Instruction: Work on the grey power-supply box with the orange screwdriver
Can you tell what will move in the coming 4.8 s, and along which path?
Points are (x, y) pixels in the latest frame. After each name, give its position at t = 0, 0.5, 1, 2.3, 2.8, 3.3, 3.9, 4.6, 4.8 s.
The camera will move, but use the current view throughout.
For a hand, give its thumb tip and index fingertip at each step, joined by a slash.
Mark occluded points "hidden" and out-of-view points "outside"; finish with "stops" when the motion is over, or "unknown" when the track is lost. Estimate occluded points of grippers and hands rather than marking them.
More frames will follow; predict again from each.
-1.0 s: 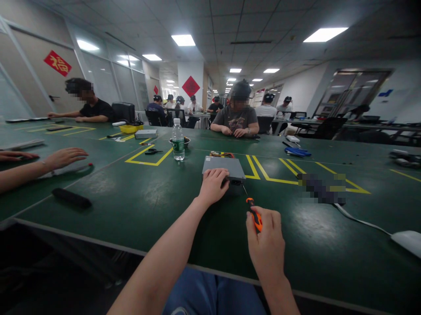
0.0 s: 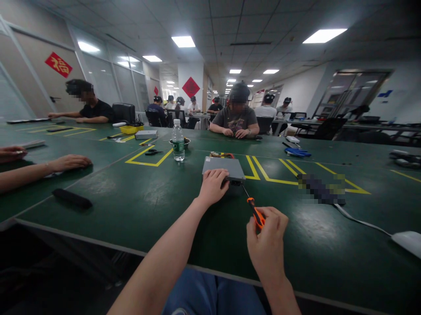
orange and black screwdriver: (254, 208) (252, 209) (254, 206) (254, 209) (243, 209) (242, 207) (237, 209) (238, 211) (242, 207)
right hand: (251, 215)/(254, 208) (248, 215)/(254, 210) (253, 215)/(253, 206) (252, 212)/(256, 211) (241, 214)/(244, 209) (241, 213)/(243, 208) (235, 220)/(232, 213) (237, 219)/(236, 212) (240, 220)/(237, 213)

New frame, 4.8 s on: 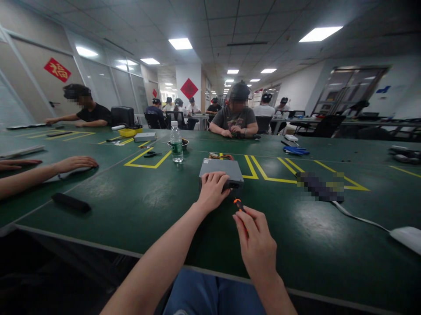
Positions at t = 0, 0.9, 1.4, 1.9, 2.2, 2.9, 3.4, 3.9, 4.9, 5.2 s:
right hand: (238, 220)/(235, 213) (236, 232)/(231, 228) (236, 239)/(231, 225) (235, 242)/(231, 226) (238, 242)/(232, 223) (236, 240)/(233, 221) (235, 239)/(231, 223) (236, 230)/(234, 219) (239, 225)/(235, 216) (242, 215)/(244, 213)

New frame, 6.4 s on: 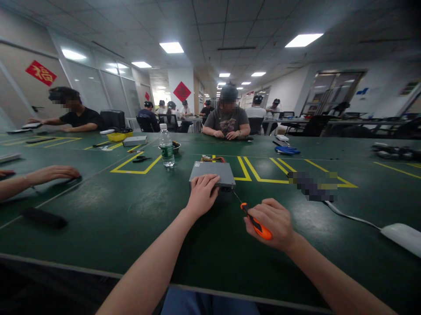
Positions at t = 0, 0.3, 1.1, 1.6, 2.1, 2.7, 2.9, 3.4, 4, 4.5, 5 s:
orange and black screwdriver: (250, 214) (243, 214) (239, 213) (241, 213) (237, 213) (238, 213) (236, 214) (234, 213) (233, 215) stops
right hand: (247, 218)/(247, 215) (239, 225)/(238, 219) (232, 242)/(236, 228) (240, 231)/(237, 227) (234, 238)/(236, 230) (239, 234)/(238, 226) (237, 239)/(230, 223) (235, 241)/(229, 222) (232, 242)/(227, 225) stops

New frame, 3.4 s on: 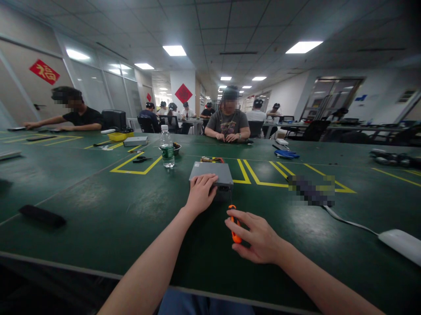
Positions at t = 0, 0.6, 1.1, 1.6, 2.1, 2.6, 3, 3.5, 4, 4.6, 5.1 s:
orange and black screwdriver: (234, 215) (232, 218) (231, 216) (230, 215) (233, 217) (232, 219) (225, 218) (225, 216) (224, 217) (220, 218) (219, 218)
right hand: (233, 244)/(228, 225) (231, 244)/(226, 228) (230, 243)/(224, 228) (230, 243)/(226, 228) (230, 242)/(226, 226) (231, 246)/(224, 230) (228, 243)/(219, 228) (229, 241)/(220, 225) (219, 249)/(223, 231) (220, 246)/(215, 228) (218, 247)/(212, 230)

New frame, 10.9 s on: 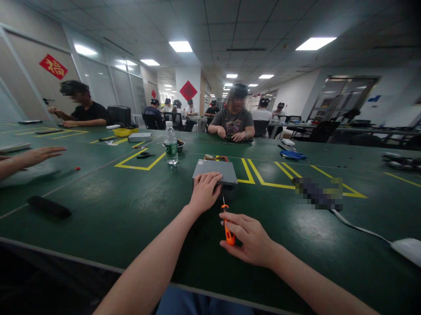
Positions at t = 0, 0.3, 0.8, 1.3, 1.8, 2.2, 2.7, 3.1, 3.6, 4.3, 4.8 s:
orange and black screwdriver: (226, 216) (225, 216) (230, 213) (246, 215) (247, 214) (242, 214) (240, 215) (241, 215) (240, 216) (240, 216) (244, 218)
right hand: (223, 245)/(222, 227) (223, 245)/(221, 226) (228, 238)/(224, 221) (241, 230)/(239, 228) (244, 227)/(242, 226) (241, 238)/(235, 222) (237, 244)/(232, 226) (237, 237)/(236, 230) (237, 239)/(236, 226) (239, 234)/(233, 223) (237, 227)/(240, 222)

